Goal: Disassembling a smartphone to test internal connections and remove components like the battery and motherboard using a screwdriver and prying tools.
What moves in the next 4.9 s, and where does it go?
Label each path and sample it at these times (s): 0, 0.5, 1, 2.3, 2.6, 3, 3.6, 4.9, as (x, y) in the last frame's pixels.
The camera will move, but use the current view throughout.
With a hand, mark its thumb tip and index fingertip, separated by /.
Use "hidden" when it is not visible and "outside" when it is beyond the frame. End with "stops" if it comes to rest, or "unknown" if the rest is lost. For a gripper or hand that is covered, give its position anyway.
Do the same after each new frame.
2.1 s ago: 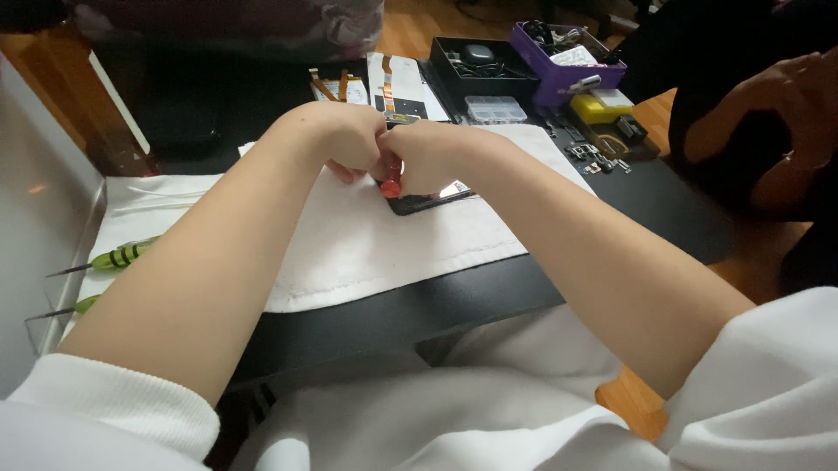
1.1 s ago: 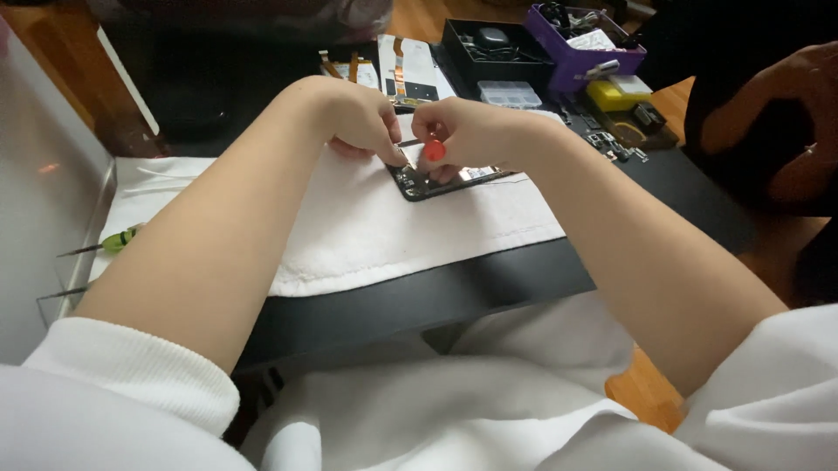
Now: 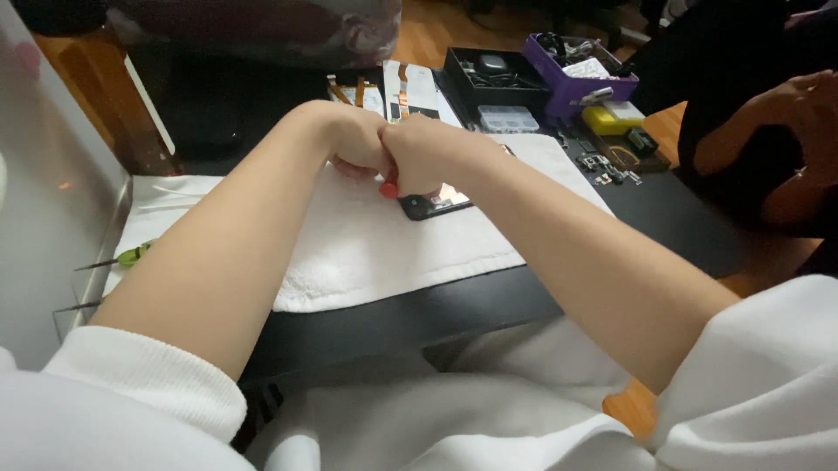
red precision screwdriver: (390, 183) (390, 187) (391, 186) (390, 185) (390, 186) (388, 188) (397, 183) (409, 185)
left hand: (372, 180)/(395, 177) (367, 182)/(383, 185) (359, 185)/(384, 180) (358, 174)/(378, 187) (362, 176)/(380, 181) (364, 175)/(378, 183) (374, 177)/(389, 180) (380, 184)/(398, 172)

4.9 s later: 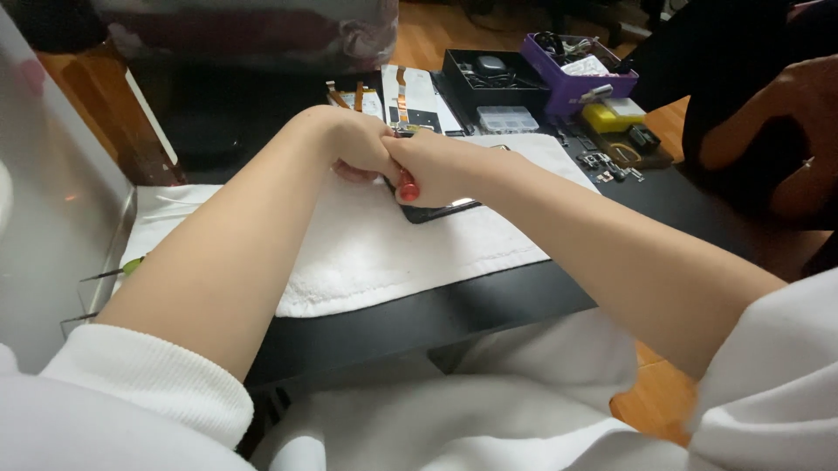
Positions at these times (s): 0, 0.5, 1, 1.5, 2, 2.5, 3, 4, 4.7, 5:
red precision screwdriver: (407, 184) (402, 189) (391, 190) (388, 191) (390, 189) (393, 188) (391, 187) (395, 176) (468, 168) (456, 177)
left hand: (379, 185)/(397, 172) (380, 192)/(393, 172) (365, 183)/(385, 181) (366, 183)/(384, 179) (367, 182)/(386, 175) (375, 182)/(398, 172) (375, 179)/(372, 186) (368, 171)/(387, 182) (399, 194)/(399, 171) (398, 195)/(399, 171)
right hand: (405, 191)/(394, 179) (419, 190)/(392, 171) (410, 194)/(389, 171) (407, 191)/(394, 173) (408, 194)/(387, 174) (415, 193)/(389, 176) (410, 189)/(388, 169) (409, 193)/(386, 168) (442, 188)/(452, 165) (447, 213)/(444, 186)

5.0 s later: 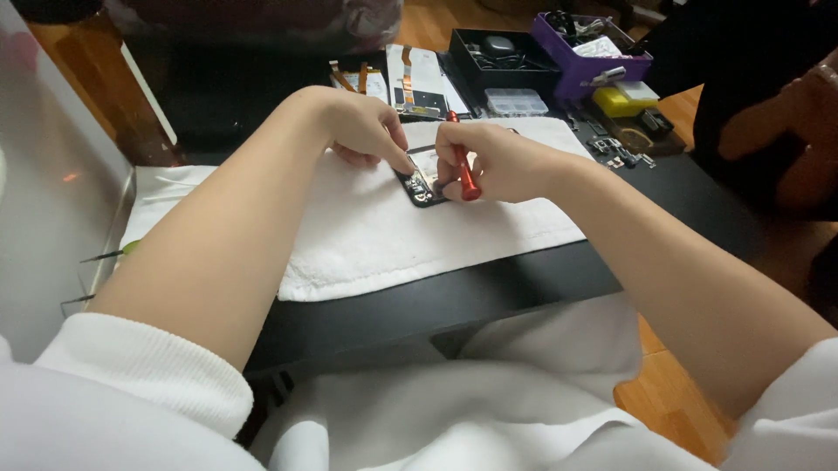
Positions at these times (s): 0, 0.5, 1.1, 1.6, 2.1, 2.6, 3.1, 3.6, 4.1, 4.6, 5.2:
red precision screwdriver: (462, 162) (454, 166) (659, 86) (670, 123) (667, 155) (669, 170) (577, 136) (501, 146) stops
small green circuit board: hidden hidden (400, 172) (400, 172) (400, 172) (400, 172) (401, 169) (402, 167) (375, 130) (351, 87) (340, 96)
left hand: (403, 180)/(404, 156) (415, 178)/(400, 170) (419, 171)/(403, 165) (421, 170)/(403, 162) (427, 177)/(403, 167) (437, 189)/(402, 167) (444, 201)/(392, 173) (436, 183)/(405, 167) (372, 131)/(387, 135) (347, 90)/(348, 85) (332, 121)/(311, 90)
right hand: (453, 199)/(451, 171) (472, 194)/(456, 181) (617, 103)/(637, 93) (654, 142)/(649, 132) (660, 177)/(654, 168) (674, 201)/(653, 191) (536, 154)/(554, 141) (486, 171)/(492, 162) stops

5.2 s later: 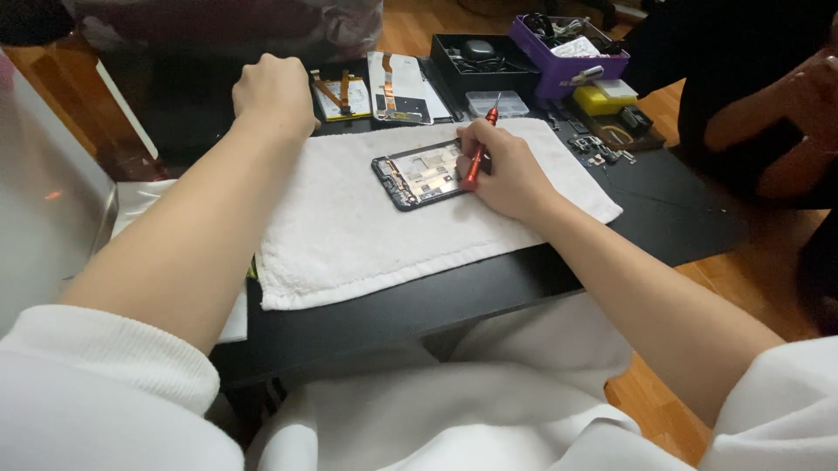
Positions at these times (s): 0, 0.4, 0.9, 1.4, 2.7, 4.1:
red precision screwdriver: (482, 147) (543, 130) (570, 125) (572, 125) (504, 134) (520, 139)
small green circuit board: (318, 102) (311, 107) (301, 115) stops
motherboard with copper shielding: (489, 153) (489, 153) (489, 153) (489, 153) (478, 140) (471, 135)
left hand: (314, 128)/(293, 97) (312, 115)/(307, 89) (463, 219)/(421, 139) (432, 195)/(424, 109) (480, 164)/(446, 138) (490, 158)/(442, 101)
right hand: (466, 173)/(471, 159) (524, 127)/(527, 118) (541, 121)/(538, 114) (545, 115)/(538, 110) (482, 152)/(489, 132) (502, 129)/(518, 125)

